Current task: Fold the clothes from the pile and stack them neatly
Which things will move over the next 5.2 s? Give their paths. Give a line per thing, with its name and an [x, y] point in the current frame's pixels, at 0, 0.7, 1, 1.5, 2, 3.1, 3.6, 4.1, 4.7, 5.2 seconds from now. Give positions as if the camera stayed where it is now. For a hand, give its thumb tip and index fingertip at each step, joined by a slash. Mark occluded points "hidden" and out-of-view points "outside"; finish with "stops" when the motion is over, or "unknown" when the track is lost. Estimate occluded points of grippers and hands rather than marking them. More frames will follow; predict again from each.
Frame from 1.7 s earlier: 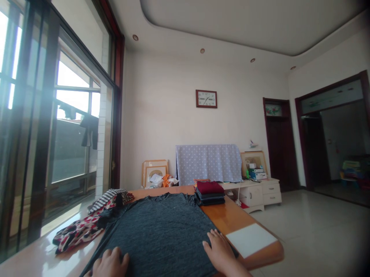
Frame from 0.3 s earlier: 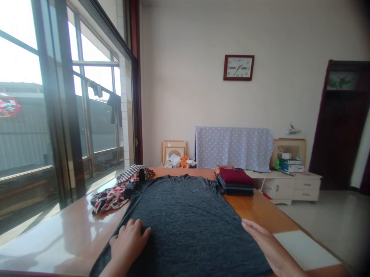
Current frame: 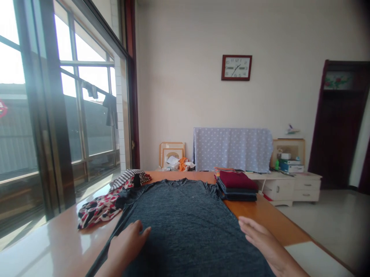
dark gray T-shirt: [182, 225] [182, 225] [182, 225] [182, 225] [182, 225] [182, 225] [182, 225] [177, 218] [170, 210] [170, 209]
left hand: [149, 227]/[142, 235] [170, 205]/[166, 208] [167, 205]/[165, 206] [166, 205]/[165, 206] [166, 205]/[164, 207] [150, 197]/[149, 200] unknown
right hand: [243, 223]/[238, 219] [201, 201]/[201, 203] [204, 209]/[204, 207] [204, 211]/[204, 207] [204, 212]/[204, 210] [193, 197]/[194, 198] [192, 197]/[192, 198] stops

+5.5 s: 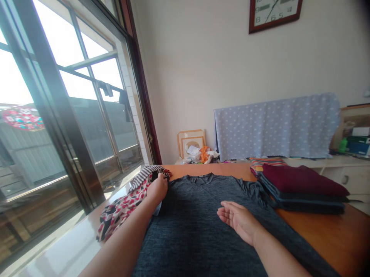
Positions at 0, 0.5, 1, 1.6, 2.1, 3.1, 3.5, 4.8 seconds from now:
dark gray T-shirt: [199, 223] [204, 225] [204, 227] [203, 225] [203, 221] [201, 234] [201, 234] [205, 223]
left hand: [168, 180]/[165, 179] [170, 195]/[168, 197] [169, 210]/[167, 210] [176, 200]/[173, 202] [184, 198]/[183, 200] [194, 217]/[188, 213] stops
right hand: [224, 204]/[224, 205] [223, 204]/[224, 205] [223, 204]/[223, 205] [223, 204]/[223, 205] [223, 204]/[223, 205] [222, 206]/[223, 207] [227, 206]/[228, 206] [250, 185]/[249, 180]

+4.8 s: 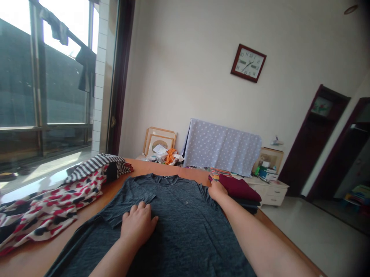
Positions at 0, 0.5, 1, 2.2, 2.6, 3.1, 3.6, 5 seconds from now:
dark gray T-shirt: [165, 225] [164, 221] hidden [163, 227] [163, 228] [161, 229] [158, 229] [159, 232]

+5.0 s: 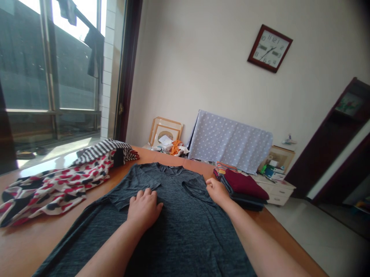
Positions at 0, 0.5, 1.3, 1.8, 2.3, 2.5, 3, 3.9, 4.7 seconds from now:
right hand: [209, 188]/[206, 184] [208, 200]/[203, 196] [208, 199]/[209, 202] [208, 206]/[210, 210] [207, 205]/[209, 208] [206, 209]/[208, 211] [201, 221]/[201, 219] [204, 220]/[203, 220] [205, 221]/[204, 220]

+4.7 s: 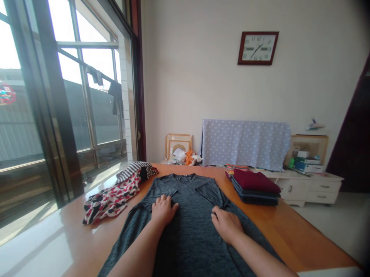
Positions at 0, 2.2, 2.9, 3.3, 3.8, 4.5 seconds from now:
dark gray T-shirt: [185, 222] hidden [181, 238] [185, 220] [185, 220] [187, 215]
right hand: [215, 215]/[214, 215] [215, 218]/[215, 218] [215, 218]/[215, 217] [215, 216]/[214, 215] [214, 184]/[213, 185] [205, 179]/[206, 175]

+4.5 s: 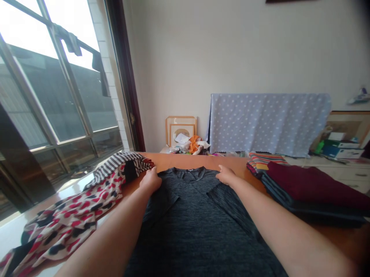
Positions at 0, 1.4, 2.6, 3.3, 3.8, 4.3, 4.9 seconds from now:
dark gray T-shirt: [194, 223] outside hidden hidden hidden outside outside

